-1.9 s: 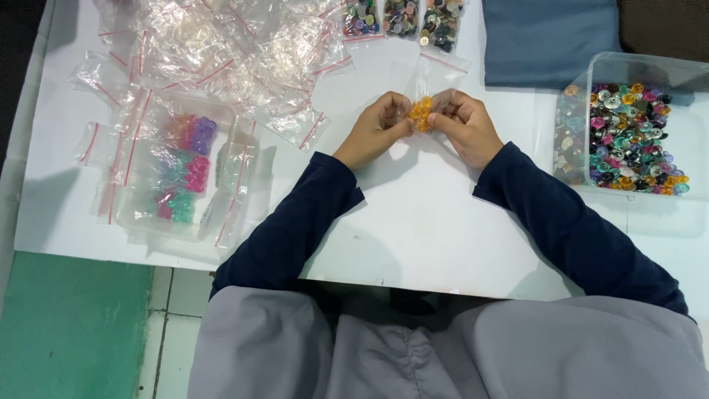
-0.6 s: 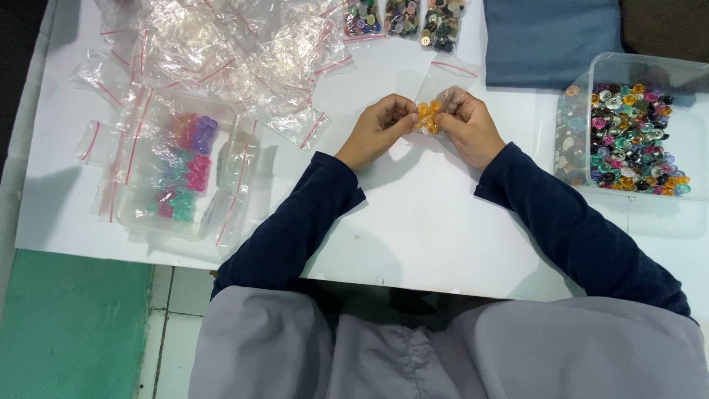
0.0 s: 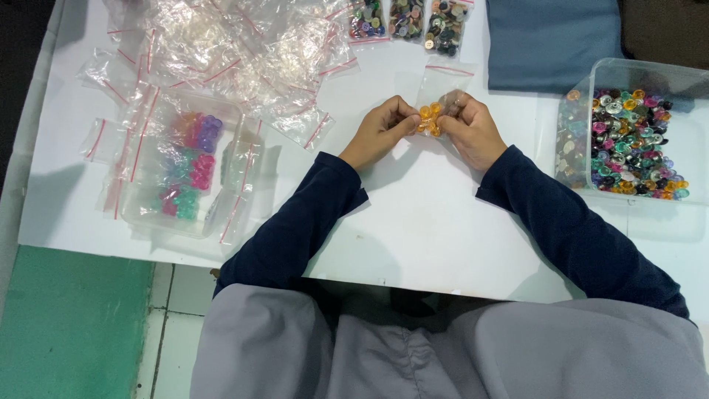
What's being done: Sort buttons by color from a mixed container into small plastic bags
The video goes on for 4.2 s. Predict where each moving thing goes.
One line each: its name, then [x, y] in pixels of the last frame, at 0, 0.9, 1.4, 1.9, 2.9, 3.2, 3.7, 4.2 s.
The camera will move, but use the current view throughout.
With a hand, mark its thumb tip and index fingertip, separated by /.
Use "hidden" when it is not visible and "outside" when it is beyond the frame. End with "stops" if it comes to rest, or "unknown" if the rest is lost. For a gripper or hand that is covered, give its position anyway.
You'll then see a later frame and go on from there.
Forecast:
left hand: [418, 119]/[419, 119] [420, 121]/[420, 116] [419, 122]/[419, 121] [419, 118]/[419, 115] [424, 136]/[422, 120] [424, 137]/[423, 119] [421, 132]/[420, 113] [428, 138]/[421, 124]

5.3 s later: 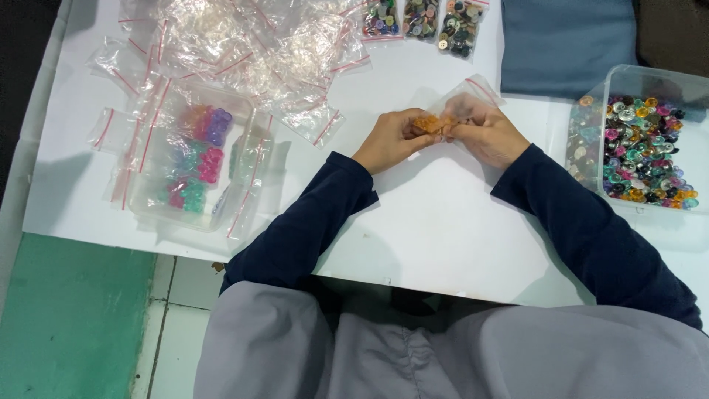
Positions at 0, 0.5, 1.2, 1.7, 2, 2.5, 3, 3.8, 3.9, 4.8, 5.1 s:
right hand: [442, 136]/[441, 117] [447, 135]/[446, 112] [441, 134]/[443, 103] [446, 123]/[441, 103] [445, 112]/[443, 102] [448, 109]/[444, 102] [440, 117]/[437, 103] [439, 119]/[432, 114] [438, 121]/[433, 114] [441, 114]/[435, 111] [438, 125]/[434, 116]

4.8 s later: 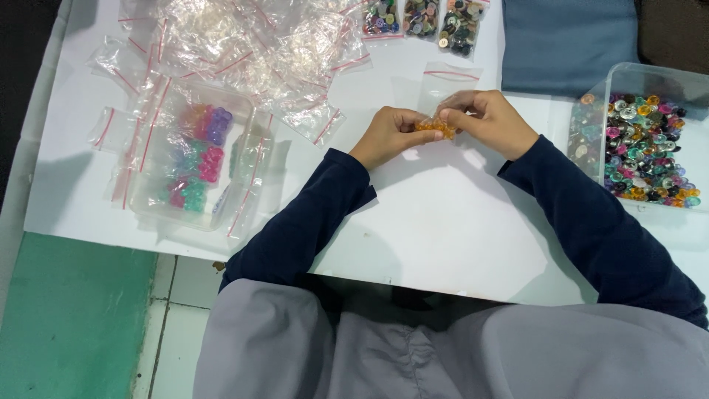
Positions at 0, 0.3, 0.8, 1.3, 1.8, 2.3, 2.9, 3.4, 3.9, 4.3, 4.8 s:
small zip bag of orange buttons: [443, 109] [444, 112] [441, 106] [443, 105] [444, 105] [443, 109] [445, 109] [446, 106] [445, 106] [445, 108] [442, 126]
left hand: [441, 138]/[439, 128] [447, 139]/[445, 124] [438, 134]/[437, 122] [439, 131]/[439, 121] [437, 131]/[435, 123] [442, 134]/[440, 125] [444, 134]/[445, 122] [439, 122]/[441, 119] [433, 110]/[436, 116] [429, 104]/[439, 101] [432, 127]/[435, 107]
right hand: [441, 113]/[435, 110] [438, 124]/[434, 115] [439, 118]/[434, 109] [447, 118]/[439, 103] [451, 118]/[439, 100] [439, 123]/[437, 104] [439, 123]/[435, 110] [448, 123]/[442, 98] [448, 120]/[444, 99] [447, 124]/[441, 106] [443, 141]/[438, 122]

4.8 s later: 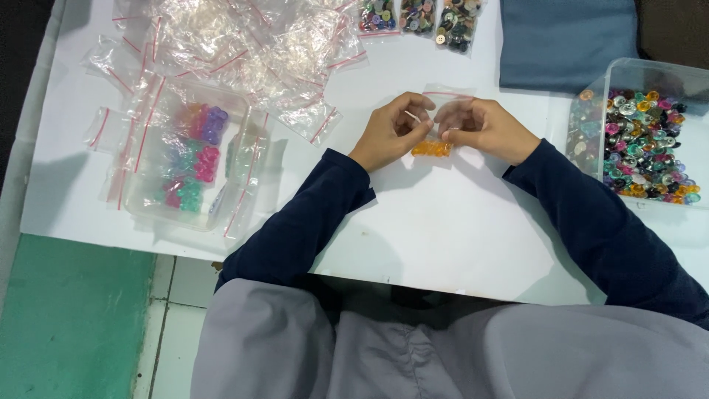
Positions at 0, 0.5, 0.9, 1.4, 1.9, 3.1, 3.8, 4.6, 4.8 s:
small zip bag of orange buttons: [439, 125] [428, 138] [427, 139] [428, 140] [429, 148] [425, 132] [421, 125] [435, 100] [435, 101]
left hand: [429, 126]/[432, 107] [423, 115]/[431, 117] [420, 106]/[427, 120] [423, 107]/[427, 124] [433, 119]/[433, 126] [416, 92]/[419, 113] [406, 87]/[415, 111] [429, 112]/[427, 111] [428, 113]/[424, 115]
right hand: [441, 140]/[435, 122] [438, 117]/[434, 131] [447, 108]/[441, 132] [444, 111]/[440, 134] [436, 118]/[436, 136] [450, 102]/[440, 129] [433, 134]/[433, 137] [441, 124]/[438, 110] [438, 125]/[438, 117]

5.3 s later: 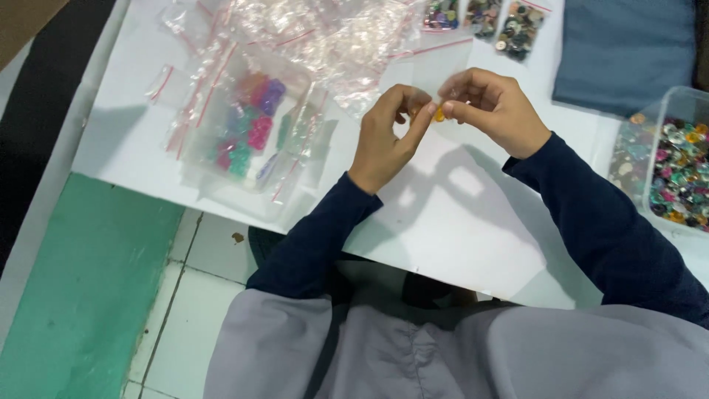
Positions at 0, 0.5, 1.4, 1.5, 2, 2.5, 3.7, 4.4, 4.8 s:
small zip bag of orange buttons: [435, 85] [242, 114] [218, 133] [222, 132] [229, 137] [227, 142] [239, 160] stops
left hand: [430, 107]/[426, 110] [248, 153]/[229, 140] [240, 158]/[238, 156] [248, 154]/[247, 156] [259, 150]/[264, 154] [256, 154]/[259, 159] [254, 160]/[257, 157] [398, 177]/[398, 162] [475, 179]/[488, 159]
right hand: [444, 106]/[441, 96] [267, 128]/[264, 106] [249, 152]/[245, 133] [253, 151]/[249, 135] [276, 147]/[276, 144] [276, 148]/[276, 142] [262, 137]/[259, 134] [403, 185]/[400, 155] [485, 187]/[493, 158]

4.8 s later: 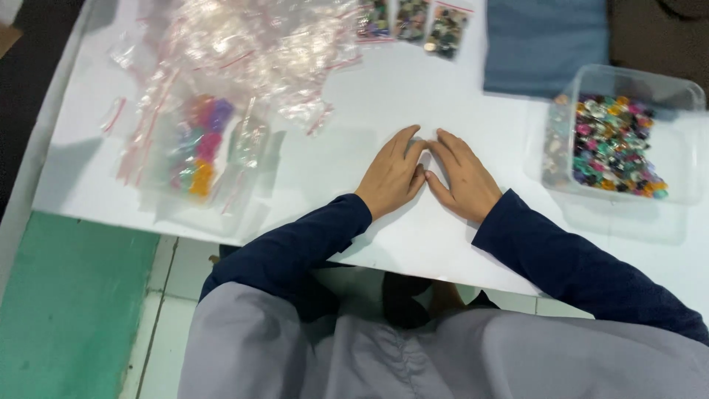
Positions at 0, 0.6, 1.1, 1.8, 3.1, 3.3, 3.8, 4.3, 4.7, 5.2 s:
handful of mixed buttons: hidden hidden hidden [620, 140] [640, 134] [631, 138] [630, 140] [627, 143] hidden hidden
teal button: hidden hidden hidden hidden hidden hidden hidden hidden [650, 115] [579, 96]
orange button: hidden hidden hidden hidden hidden hidden hidden hidden [645, 123] [620, 124]
left hand: [419, 165]/[425, 144] [591, 165]/[626, 128] [556, 182]/[586, 135] [573, 143]/[591, 128] [610, 127]/[633, 104] [606, 125]/[627, 112] [611, 134]/[632, 120] [613, 138]/[627, 128] [650, 125]/[661, 113] [577, 101]/[586, 92]
right hand: [427, 171]/[430, 142] [632, 149]/[643, 115] [574, 178]/[606, 107] [617, 143]/[606, 116] [649, 133]/[639, 102] [634, 138]/[626, 109] [632, 147]/[620, 109] [633, 148]/[629, 105] [656, 115]/[644, 111] [620, 127]/[624, 116]

